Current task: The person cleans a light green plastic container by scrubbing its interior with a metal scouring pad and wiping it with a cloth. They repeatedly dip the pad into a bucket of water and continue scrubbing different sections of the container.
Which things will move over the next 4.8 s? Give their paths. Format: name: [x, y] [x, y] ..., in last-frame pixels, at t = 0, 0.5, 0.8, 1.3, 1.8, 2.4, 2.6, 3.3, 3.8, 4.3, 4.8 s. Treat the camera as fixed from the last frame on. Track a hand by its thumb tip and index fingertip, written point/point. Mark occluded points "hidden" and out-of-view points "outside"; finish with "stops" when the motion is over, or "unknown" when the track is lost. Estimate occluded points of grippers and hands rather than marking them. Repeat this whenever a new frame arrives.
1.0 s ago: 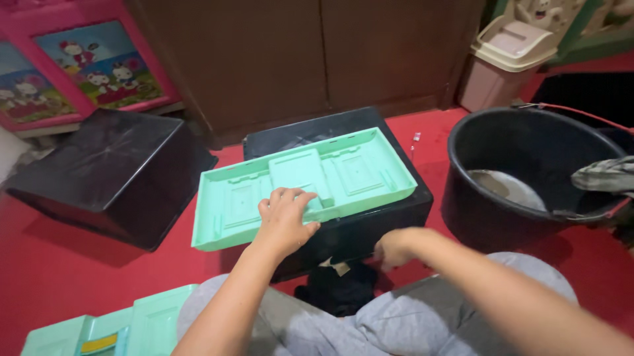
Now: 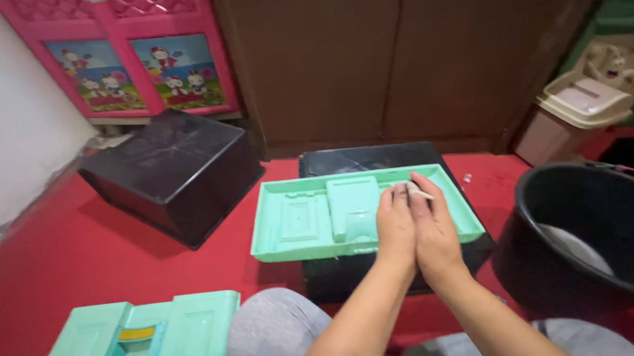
light green plastic drawer front panel: [362, 213] [362, 213] [376, 210] [365, 203] [360, 204] [351, 198] [352, 201] [360, 200] [361, 200] [372, 206] [370, 198]
black cloth with beige tags: [411, 201] [381, 169] [311, 187] [291, 230] [285, 205] [342, 213] [356, 188] [348, 194] [339, 195] [323, 203] [331, 205]
left hand: [400, 185]/[413, 185] [280, 177]/[274, 168] [258, 197]/[277, 198] [262, 196]/[273, 186] [259, 191]/[278, 187] [270, 207]/[264, 175] [276, 212]/[266, 176] [281, 213]/[284, 182] [282, 208]/[284, 183] [284, 214]/[280, 189] [286, 219]/[278, 184]
right hand: [417, 197]/[411, 182] [383, 108]/[380, 107] [295, 137]/[297, 138] [278, 227]/[281, 220] [267, 184]/[268, 175] [326, 192]/[319, 190] [336, 151]/[340, 143] [298, 192]/[309, 184] [285, 199]/[286, 195] [302, 203]/[293, 190] [309, 210]/[309, 205]

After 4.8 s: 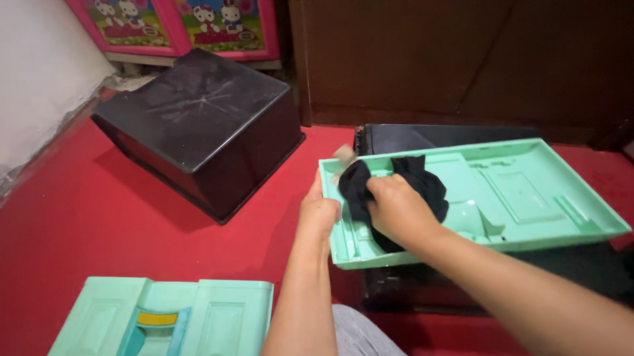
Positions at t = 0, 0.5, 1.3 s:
light green plastic drawer front panel: [459, 203] [433, 179] [462, 167]
black cloth with beige tags: [394, 200] [388, 194] [416, 225]
left hand: [337, 210]/[328, 164] [325, 206]/[305, 155] [339, 193]/[321, 146]
right hand: [370, 205]/[371, 199] [391, 192]/[391, 189] [423, 237]/[427, 232]

